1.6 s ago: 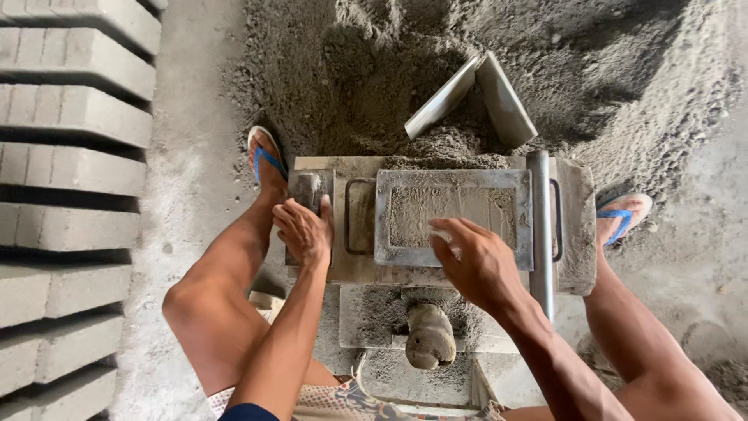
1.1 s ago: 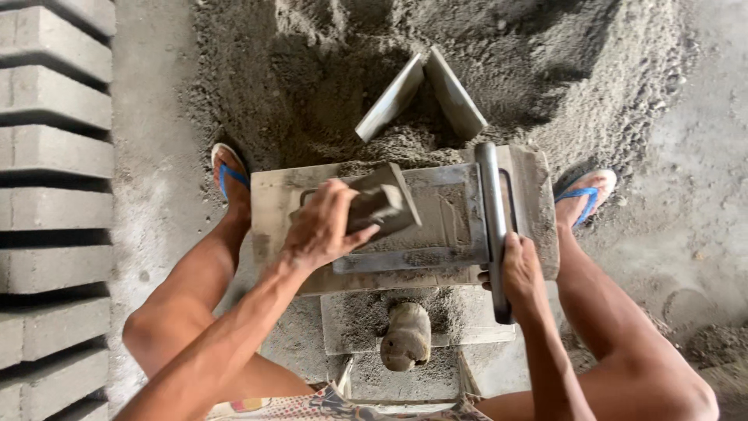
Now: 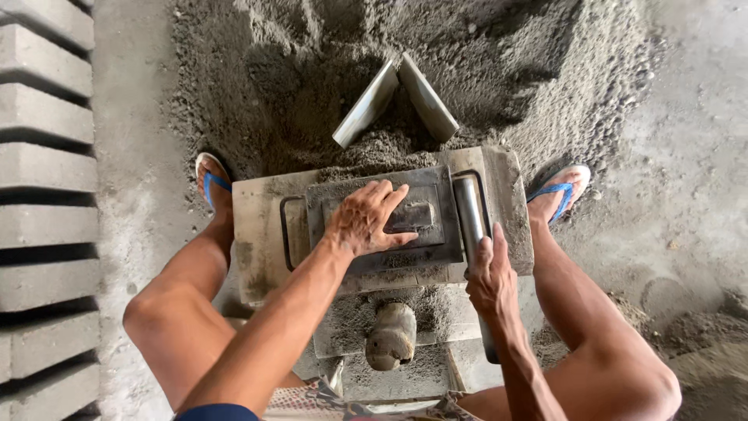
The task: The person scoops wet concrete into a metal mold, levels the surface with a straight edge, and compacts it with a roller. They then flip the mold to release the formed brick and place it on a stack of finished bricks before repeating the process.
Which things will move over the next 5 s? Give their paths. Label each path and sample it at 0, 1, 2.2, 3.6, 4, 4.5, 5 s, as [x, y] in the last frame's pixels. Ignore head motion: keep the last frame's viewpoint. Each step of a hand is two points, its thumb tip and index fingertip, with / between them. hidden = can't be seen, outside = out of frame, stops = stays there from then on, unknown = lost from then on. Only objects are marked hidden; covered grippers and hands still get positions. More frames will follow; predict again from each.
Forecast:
rectangular metal mold with handles: [383, 222] [383, 222] [383, 222] [392, 216] [390, 213] [385, 189] [401, 327]
dark press lid with handle: [388, 220] [389, 216] [396, 206] [398, 213] stops
steel pipe: [479, 267] [393, 252] [394, 260] [514, 215] [507, 197] stops
left hand: [415, 236]/[403, 191] [366, 258]/[349, 196] [369, 259]/[350, 196] [299, 188]/[299, 205] [300, 190]/[298, 200] [291, 173]/[292, 190] [330, 256]/[325, 272]
right hand: [480, 239]/[490, 225] [382, 214]/[385, 236] [375, 238]/[384, 256] [498, 207]/[515, 220] [474, 166]/[475, 160] [459, 137]/[454, 140] [502, 323]/[498, 324]

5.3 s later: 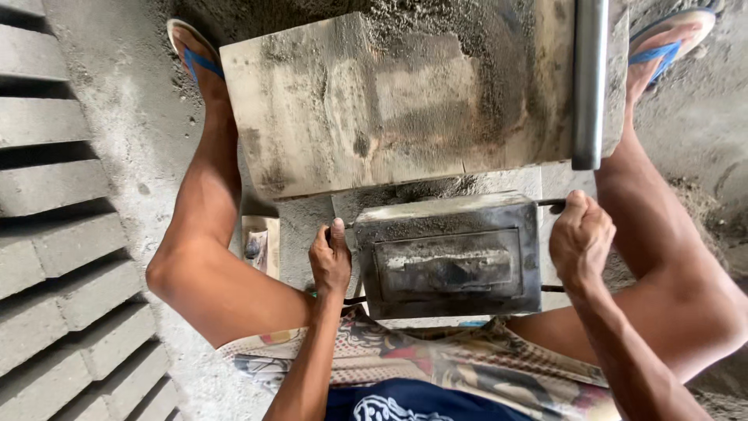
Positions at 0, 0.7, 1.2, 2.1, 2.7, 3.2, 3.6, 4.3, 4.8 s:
rectangular metal mold with handles: [448, 257] [433, 216] [422, 209] stops
dark press lid with handle: [446, 265] [446, 265] [447, 260] [257, 101] [269, 118] stops
left hand: [336, 227]/[339, 251] [357, 224]/[352, 230] [464, 294]/[448, 243] [281, 115]/[245, 111] [336, 217]/[368, 224] [330, 195]/[362, 199] outside unknown
right hand: [581, 198]/[563, 220] [526, 199]/[526, 198] [510, 288]/[524, 246] [277, 98]/[237, 41] [537, 214]/[515, 207] [520, 193]/[493, 196] unknown

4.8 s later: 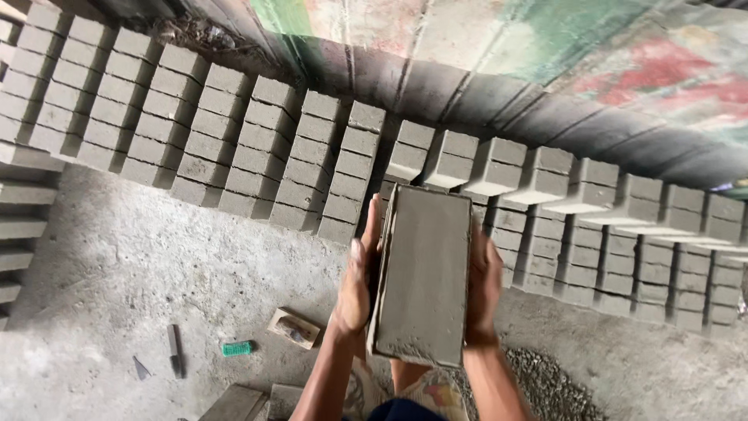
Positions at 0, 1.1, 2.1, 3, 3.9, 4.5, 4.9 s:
fresh concrete brick: [423, 275] [405, 196] [405, 199] hidden hidden hidden hidden
black rectangular base plate: hidden [399, 193] [398, 202] outside outside outside outside
left hand: [357, 248]/[378, 207] [387, 179]/[386, 181] [380, 211]/[380, 209] [450, 339]/[436, 341] outside outside outside
right hand: [484, 245]/[474, 226] [422, 186]/[421, 183] [415, 210]/[409, 210] outside outside outside outside

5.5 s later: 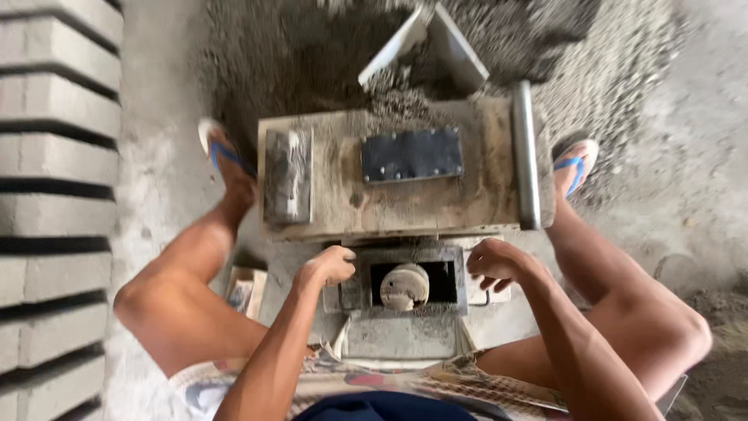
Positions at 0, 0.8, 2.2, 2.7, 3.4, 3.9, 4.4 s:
rectangular metal mold with handles: [411, 282] [425, 271] [418, 135] stops
flat scoop plate: [393, 47] [393, 47] [393, 47] [393, 47] [404, 12] [391, 7] [368, 51]
flat scoop plate: [458, 49] [458, 49] [458, 49] [458, 49] [443, 15] [442, 15] [451, 49]
left hand: [353, 266]/[353, 267] [308, 230]/[318, 248] [411, 276]/[398, 268] [404, 254]/[390, 264] [399, 32]/[389, 41] [380, 33]/[378, 38] [369, 69]/[369, 77]
right hand: [469, 270]/[472, 272] [538, 226]/[518, 234] [416, 256]/[424, 275] [440, 252]/[452, 261] [448, 30]/[452, 21] [452, 20]/[458, 26] [446, 54]/[442, 74]

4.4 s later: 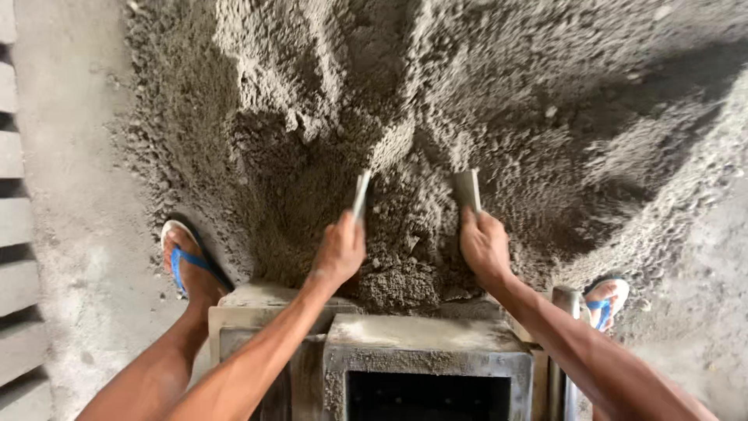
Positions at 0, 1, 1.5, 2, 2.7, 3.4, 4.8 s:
flat scoop plate: [360, 201] [385, 334] [424, 387] outside [371, 372] [382, 399] [367, 230]
flat scoop plate: [469, 196] [564, 319] outside outside [521, 411] [484, 418] [479, 237]
left hand: [361, 235]/[360, 237] [375, 370]/[366, 351] [391, 409]/[397, 376] outside/[393, 414] outside/[358, 402] outside/[358, 377] [290, 336]/[295, 332]
right hand: [464, 224]/[456, 239] [570, 370]/[542, 389] outside outside outside outside [552, 378]/[556, 363]

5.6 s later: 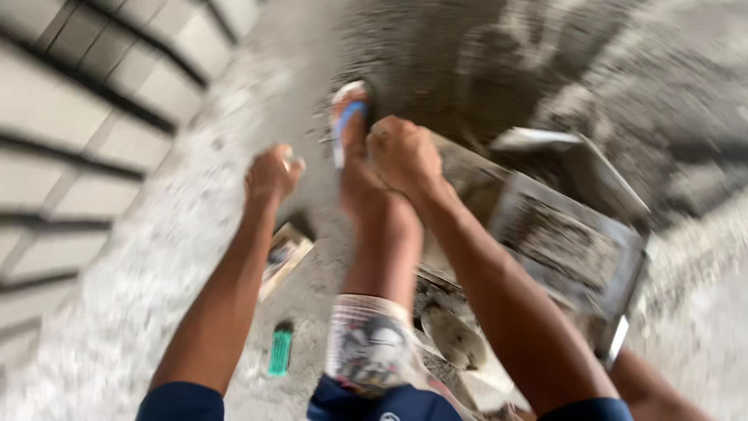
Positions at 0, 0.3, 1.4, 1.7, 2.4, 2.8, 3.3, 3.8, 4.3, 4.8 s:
steel pipe: [619, 327] [620, 320] [621, 292] [640, 299] [647, 318] [615, 299] [617, 302] [603, 295] [611, 302] [605, 317]
wooden tamper block with handle: [280, 257] [273, 254] [701, 245] [664, 252] [619, 247] [599, 234] [595, 238] [593, 237] [597, 238] [587, 245]
left hand: [301, 172]/[291, 161] [302, 266]/[285, 245] [665, 284]/[652, 240] [628, 285]/[626, 245] [537, 259]/[559, 193] [523, 256]/[550, 196] [519, 260]/[542, 203] [519, 260]/[541, 200] [523, 261]/[543, 204] [514, 260]/[541, 204]
right hand: [379, 147]/[378, 143] [293, 191]/[297, 189] [613, 283]/[629, 289] [636, 284]/[639, 292] [651, 265]/[617, 281] [634, 270]/[614, 284] [642, 280]/[612, 286] [615, 272]/[588, 286] [624, 272]/[591, 291] [623, 281]/[591, 297]

